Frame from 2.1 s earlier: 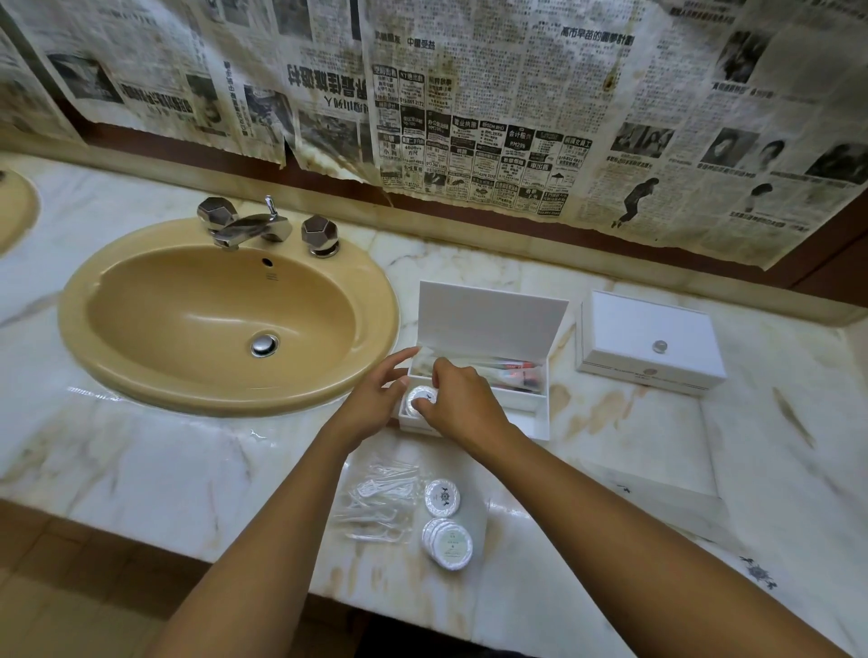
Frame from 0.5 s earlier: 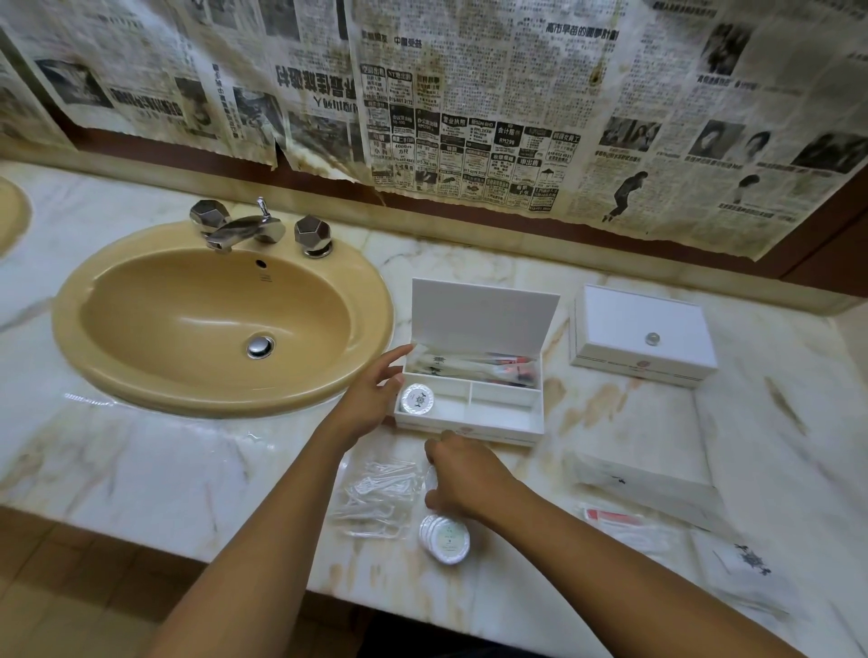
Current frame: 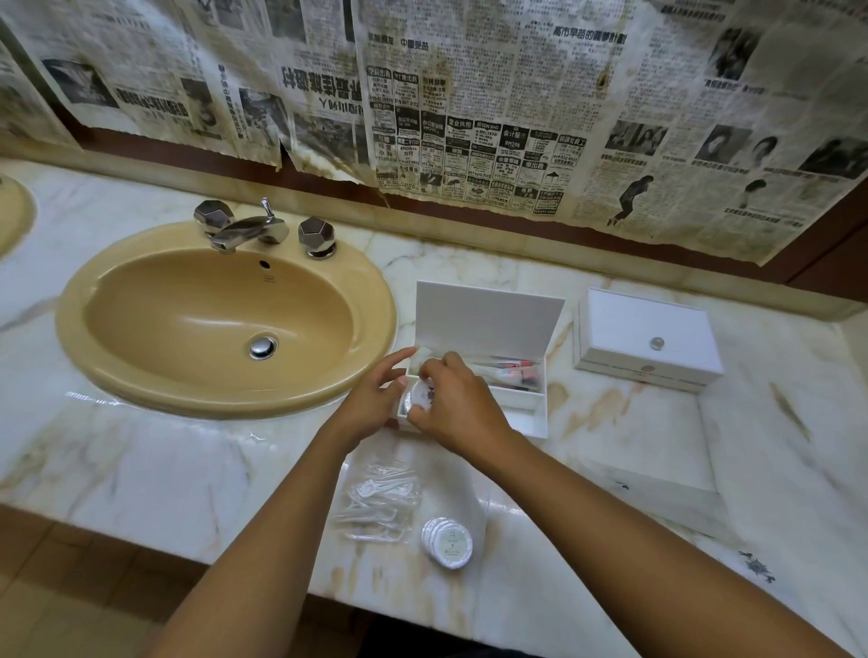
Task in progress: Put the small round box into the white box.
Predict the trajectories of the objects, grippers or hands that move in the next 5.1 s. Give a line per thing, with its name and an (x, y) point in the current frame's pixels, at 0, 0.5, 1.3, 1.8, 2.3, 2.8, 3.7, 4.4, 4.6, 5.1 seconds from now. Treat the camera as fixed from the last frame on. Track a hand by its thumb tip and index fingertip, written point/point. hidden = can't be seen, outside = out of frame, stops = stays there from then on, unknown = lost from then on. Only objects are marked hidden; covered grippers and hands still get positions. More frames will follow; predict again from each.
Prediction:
small round white box: (452, 545) (452, 545) (452, 545) (450, 518) (449, 496) (447, 478) hidden (452, 415) stops
right hand: (412, 402)/(418, 375) (414, 399)/(417, 378) (404, 553)/(424, 498) (451, 537)/(435, 525) (454, 488)/(444, 462) (456, 464)/(449, 449) (440, 404)/(449, 386) (446, 456)/(438, 432) (448, 483)/(439, 447) (456, 474)/(448, 457)

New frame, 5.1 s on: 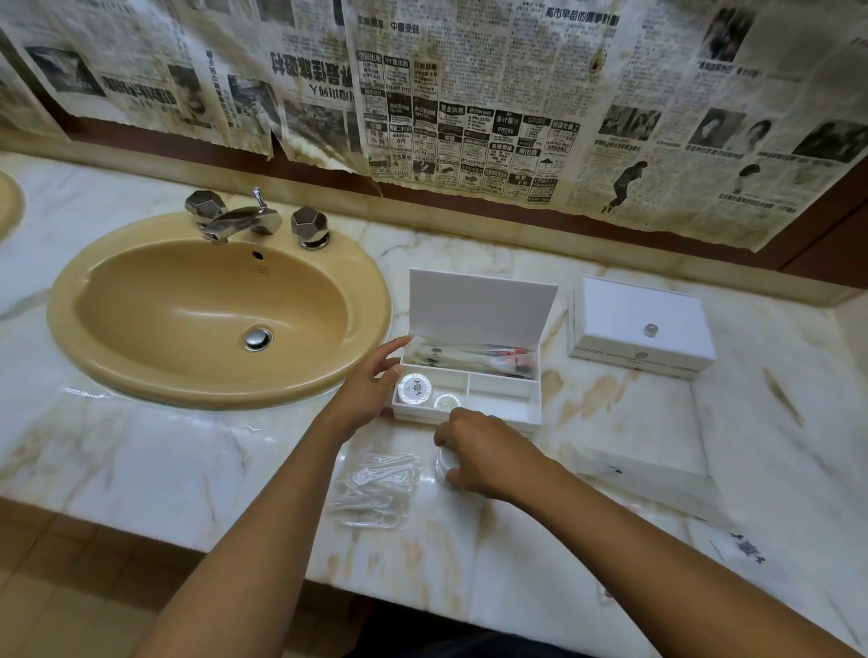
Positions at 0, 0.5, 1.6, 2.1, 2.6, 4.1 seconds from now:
small round white box: (448, 461) (446, 423) (446, 398) (448, 402) (448, 402) hidden
small round white box: hidden (455, 464) (455, 464) (455, 464) (451, 462) (445, 396)
right hand: (450, 460)/(443, 444) (434, 434)/(431, 400) (447, 390)/(442, 396) (447, 465)/(436, 437) (456, 462)/(449, 450) (427, 388)/(436, 387)

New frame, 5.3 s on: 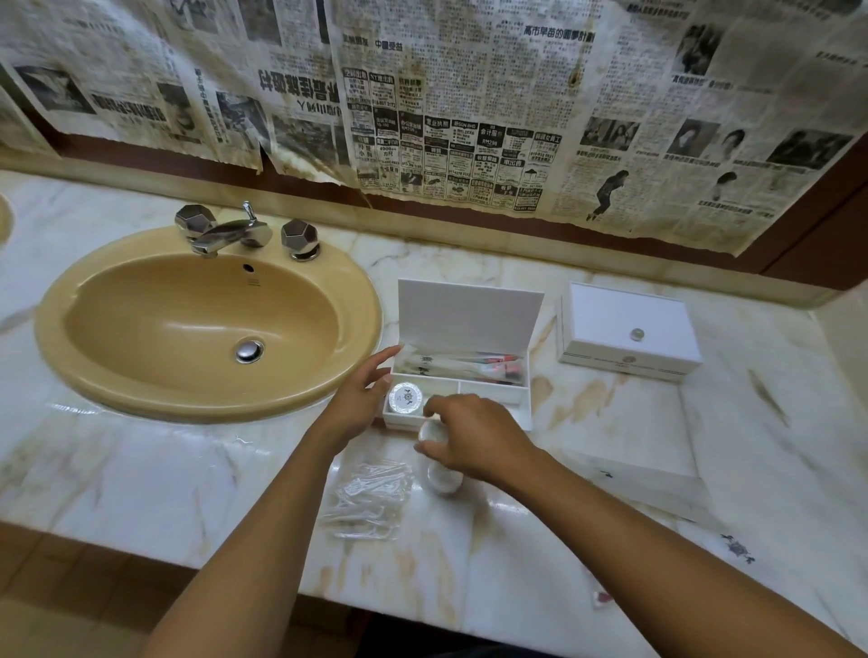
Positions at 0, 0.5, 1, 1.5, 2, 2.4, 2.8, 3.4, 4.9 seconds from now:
small round white box: (433, 434) (433, 401) (434, 407) (437, 407) (439, 407) hidden hidden hidden hidden
small round white box: (443, 476) (443, 476) (443, 476) (443, 476) (437, 476) (424, 426) (432, 398) (434, 405) hidden
small round white box: hidden hidden hidden hidden hidden (443, 475) (443, 475) (443, 475) (426, 411)
right hand: (418, 437)/(423, 410) (422, 400)/(438, 387) (450, 397)/(437, 397) (421, 424)/(413, 410) (444, 482)/(434, 464) (412, 435)/(410, 401) (414, 403)/(430, 377) (437, 396)/(435, 400) (406, 426)/(412, 384)

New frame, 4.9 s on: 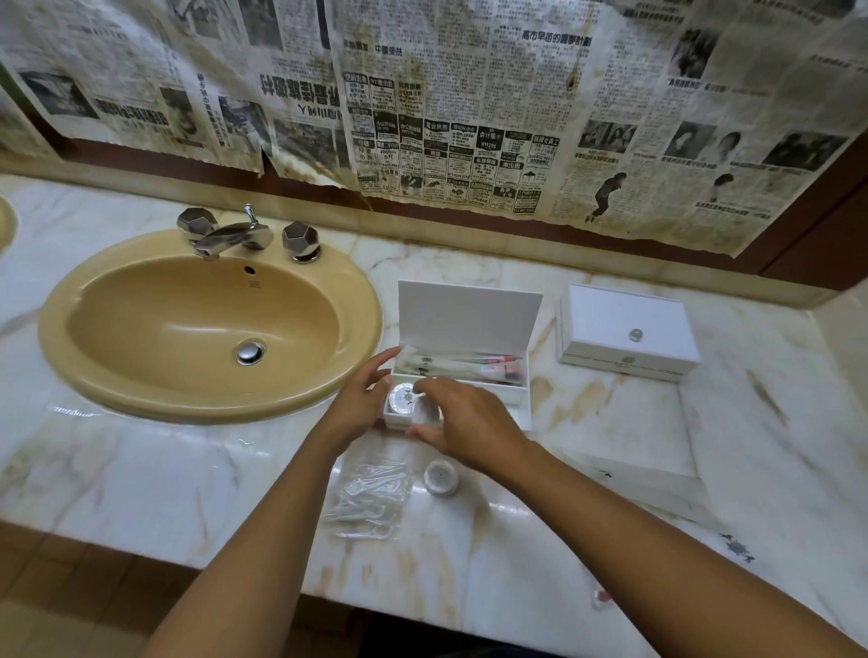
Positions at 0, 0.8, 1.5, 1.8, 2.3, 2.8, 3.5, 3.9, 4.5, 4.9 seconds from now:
small round white box: (441, 476) (441, 476) (441, 476) (432, 473) (433, 398) (435, 403) (437, 403) (437, 403) hidden hidden
small round white box: hidden hidden hidden hidden (439, 475) (439, 475) (439, 475) (435, 474) (437, 396) (435, 398)
right hand: (406, 426)/(412, 385) (413, 412)/(444, 411) (426, 485)/(422, 449) (433, 477)/(428, 458) (422, 411)/(434, 386) (417, 407)/(433, 401) (421, 471)/(420, 450) (432, 477)/(427, 453) (424, 403)/(432, 385) (430, 402)/(435, 395)

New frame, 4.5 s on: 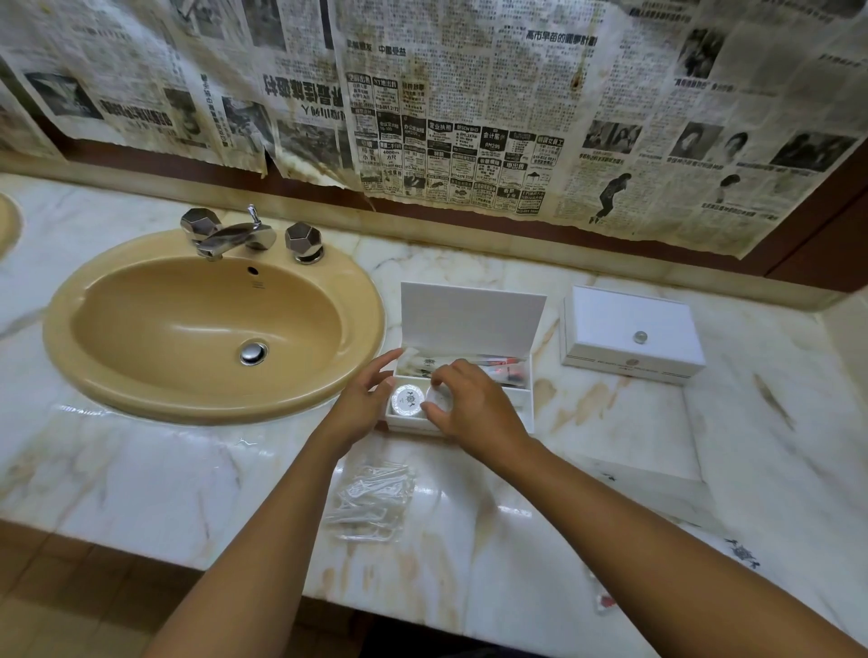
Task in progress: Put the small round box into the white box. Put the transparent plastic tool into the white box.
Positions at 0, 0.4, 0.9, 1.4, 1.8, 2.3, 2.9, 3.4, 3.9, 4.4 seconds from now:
bunch of transparent plastic tools: (370, 503) (370, 503) (370, 503) (364, 496) (417, 487) (427, 491) (436, 492) stops
transparent plastic tool: hidden hidden hidden hidden hidden hidden hidden (450, 402) (476, 403) hidden
right hand: (426, 406)/(435, 387) (433, 404)/(438, 397) (386, 482)/(394, 472) (369, 523)/(362, 488) (423, 529)/(419, 492) (427, 502)/(434, 495) (440, 489)/(434, 485) (469, 412)/(449, 399) (509, 415)/(486, 409) (447, 414)/(441, 416)

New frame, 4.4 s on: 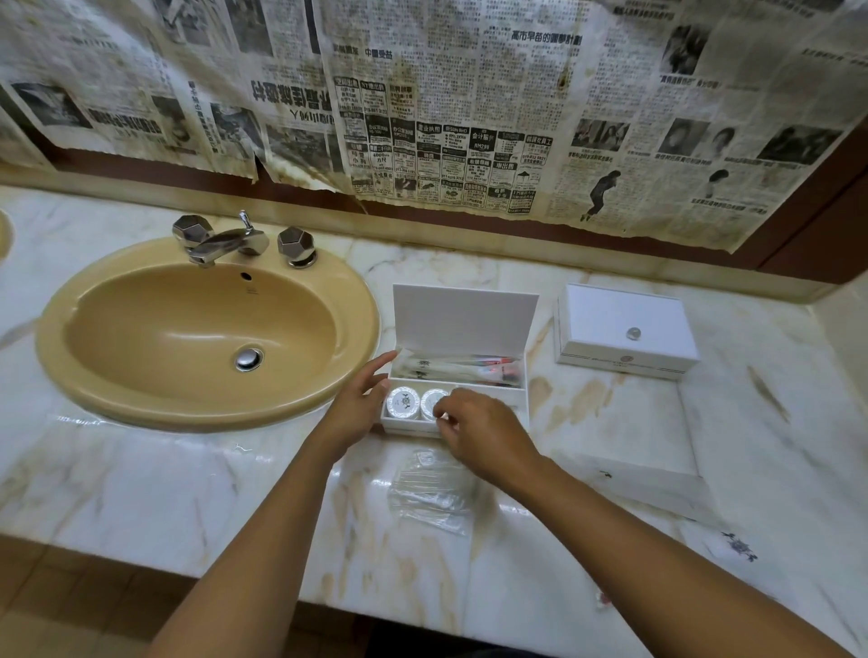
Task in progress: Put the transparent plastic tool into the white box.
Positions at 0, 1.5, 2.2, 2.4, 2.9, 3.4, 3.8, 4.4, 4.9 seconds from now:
transparent plastic tool: hidden hidden hidden hidden hidden (437, 425) (476, 404) hidden hidden
right hand: (442, 415)/(436, 417) (502, 404)/(483, 400) (445, 402)/(440, 394) (417, 454)/(422, 451) (437, 491)/(436, 486) (452, 428)/(458, 430) (509, 401)/(500, 408) (472, 404)/(469, 407) (452, 474)/(440, 463)

